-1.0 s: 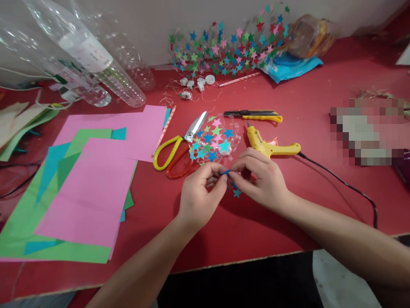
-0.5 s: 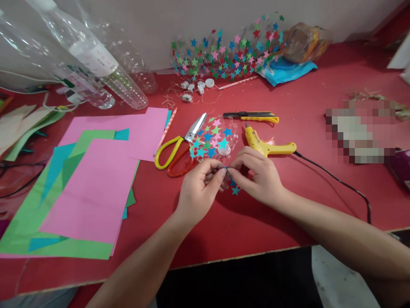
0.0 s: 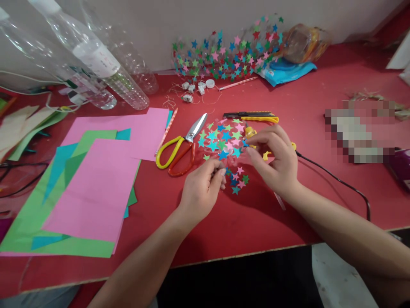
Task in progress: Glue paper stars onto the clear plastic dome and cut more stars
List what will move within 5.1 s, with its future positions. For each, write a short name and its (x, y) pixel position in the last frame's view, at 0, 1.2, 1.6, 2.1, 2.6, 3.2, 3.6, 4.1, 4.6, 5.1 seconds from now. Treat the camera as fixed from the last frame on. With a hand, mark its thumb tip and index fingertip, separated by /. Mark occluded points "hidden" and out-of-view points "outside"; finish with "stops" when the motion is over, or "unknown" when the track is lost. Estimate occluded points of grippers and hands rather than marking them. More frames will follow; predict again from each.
clear plastic dome with paper stars: (223, 144) (220, 143) (221, 143) (219, 145) (220, 144) (216, 144) stops
blue paper star: (223, 156) (220, 158) (221, 161) (222, 167) (222, 166) (209, 163) (205, 161) (203, 164) (203, 164) hidden
pink paper star: (240, 170) (240, 170) (240, 170) (240, 170) (240, 170) (240, 170) (240, 170) (236, 175) (230, 180) (202, 166)
left hand: (222, 171)/(223, 174) (224, 168)/(221, 170) (219, 165)/(219, 161) (209, 166)/(210, 163) (202, 150)/(194, 141) (196, 146)/(194, 139) (196, 147)/(192, 141) (180, 152)/(172, 144) (230, 185)/(230, 191) (201, 168)/(203, 175)
right hand: (250, 148)/(246, 147) (241, 158)/(236, 149) (244, 155)/(237, 147) (246, 156)/(238, 147) (253, 140)/(248, 134) (246, 151)/(240, 141) (242, 170)/(246, 172) (243, 171)/(247, 176) (237, 183)/(234, 188) (272, 151)/(267, 146)

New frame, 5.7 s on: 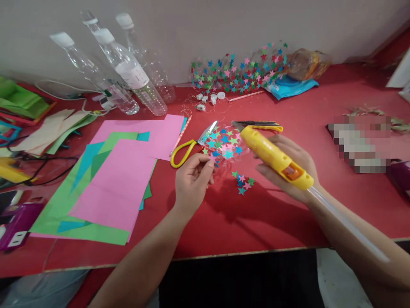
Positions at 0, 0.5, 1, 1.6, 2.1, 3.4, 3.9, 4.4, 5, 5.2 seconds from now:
yellow hot glue gun: (275, 158) (262, 176) (258, 178) (258, 177) (257, 177) (264, 174) (275, 149) (272, 152) stops
pink paper star: (213, 159) (211, 157) (212, 158) (212, 157) (212, 158) (215, 161) (216, 160) (235, 176) (239, 175) (247, 160)
left hand: (212, 161)/(214, 166) (213, 159)/(216, 164) (213, 161)/(216, 168) (212, 161)/(215, 167) (212, 161)/(216, 168) (211, 163)/(215, 167) (215, 164)/(218, 170) (235, 179)/(233, 187) (234, 177)/(235, 186) (238, 181)/(241, 168)
right hand: (255, 164)/(260, 163) (244, 182)/(258, 187) (242, 183)/(260, 188) (242, 183)/(258, 189) (242, 183)/(258, 189) (245, 177)/(262, 184) (285, 156)/(279, 151) (246, 180)/(243, 183) (246, 176)/(244, 179) (253, 157)/(254, 163)

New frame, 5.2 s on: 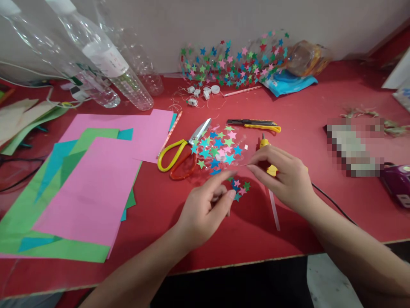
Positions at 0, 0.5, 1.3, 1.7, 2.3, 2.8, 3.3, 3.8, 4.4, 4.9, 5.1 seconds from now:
blue paper star: (216, 172) (216, 172) (214, 168) (214, 166) (211, 164) (212, 166) (208, 167) (208, 165) hidden hidden hidden
pink paper star: (243, 167) (242, 165) (232, 163) (233, 165) (234, 173) (233, 174) (234, 173) (231, 174) (223, 169) stops
left hand: (233, 192)/(238, 175) (245, 200)/(230, 163) (229, 183)/(229, 165) (229, 182)/(231, 165) (227, 176)/(232, 171) (227, 178)/(232, 172) (231, 177)/(234, 175) (228, 177)/(231, 176) (222, 167)/(222, 170) stops
right hand: (251, 164)/(251, 171) (250, 164)/(250, 168) (242, 174)/(241, 178) (245, 173)/(244, 178) (241, 177)/(237, 178) (242, 177)/(237, 178) (240, 174)/(237, 176) (238, 174)/(234, 177) (244, 169)/(239, 171) (251, 161)/(247, 163) (251, 160)/(246, 162)

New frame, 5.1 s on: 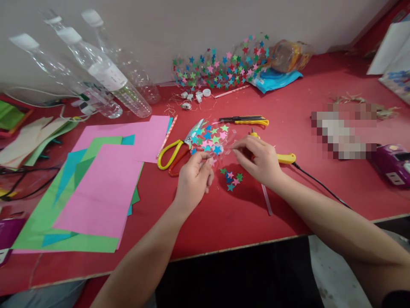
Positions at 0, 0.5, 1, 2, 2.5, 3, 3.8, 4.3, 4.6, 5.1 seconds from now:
pink paper star: (213, 159) (215, 160) (216, 160) (212, 158) (201, 158) (220, 156) stops
left hand: (212, 158)/(213, 162) (214, 158)/(213, 165) (212, 160)/(217, 156) (195, 153)/(194, 144) (191, 150)/(189, 141) (195, 155)/(195, 148) (205, 166)/(208, 165) (218, 176)/(220, 182) (221, 174)/(221, 183) (217, 174)/(219, 182)
right hand: (238, 150)/(233, 153) (238, 148)/(233, 150) (240, 148)/(234, 150) (245, 146)/(234, 138) (246, 157)/(239, 155) (226, 172)/(232, 171) (229, 170)/(232, 175) (226, 175)/(226, 176) stops

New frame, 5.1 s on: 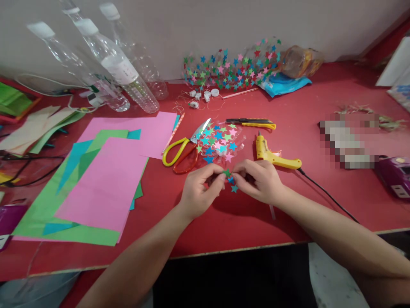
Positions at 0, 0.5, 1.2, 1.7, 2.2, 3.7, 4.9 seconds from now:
yellow hot glue gun: (267, 155) (262, 152) (244, 165) (244, 164) (244, 164) (262, 150) (263, 148)
green paper star: (227, 174) (206, 159) (195, 152) (193, 152) (194, 153) (212, 163) (247, 143)
left hand: (224, 175)/(225, 183) (205, 162)/(207, 167) (197, 155)/(199, 160) (198, 156)/(201, 159) (198, 157)/(201, 160) (210, 168)/(212, 173) (234, 184)/(240, 169)
right hand: (233, 175)/(233, 177) (278, 159)/(272, 156) (234, 177)/(243, 177) (232, 175)/(244, 177) (232, 176)/(243, 178) (278, 155)/(270, 150) (249, 147)/(250, 148)

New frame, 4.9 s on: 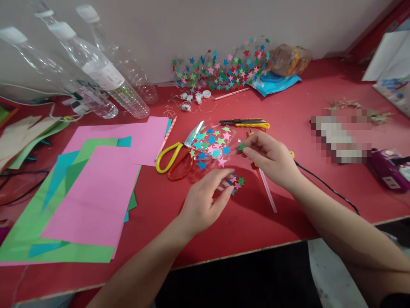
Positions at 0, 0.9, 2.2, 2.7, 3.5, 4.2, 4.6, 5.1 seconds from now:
pink paper star: (222, 162) (202, 158) (203, 160) (202, 161) (200, 158) (198, 155) (200, 156) (202, 157)
green paper star: (242, 147) (223, 173) (223, 171) (221, 171) (220, 167) (216, 165) (218, 167) (219, 164)
left hand: (231, 188)/(236, 173) (221, 175)/(221, 167) (223, 174)/(223, 172) (221, 172)/(220, 171) (220, 167)/(218, 170) (213, 165)/(213, 167) (216, 166)/(215, 169) (219, 167)/(219, 169)
right hand: (244, 149)/(245, 151) (230, 172)/(227, 177) (229, 172)/(227, 177) (228, 172)/(227, 173) (225, 168)/(226, 170) (227, 168)/(226, 170) (228, 167)/(224, 166) (227, 168)/(225, 167)

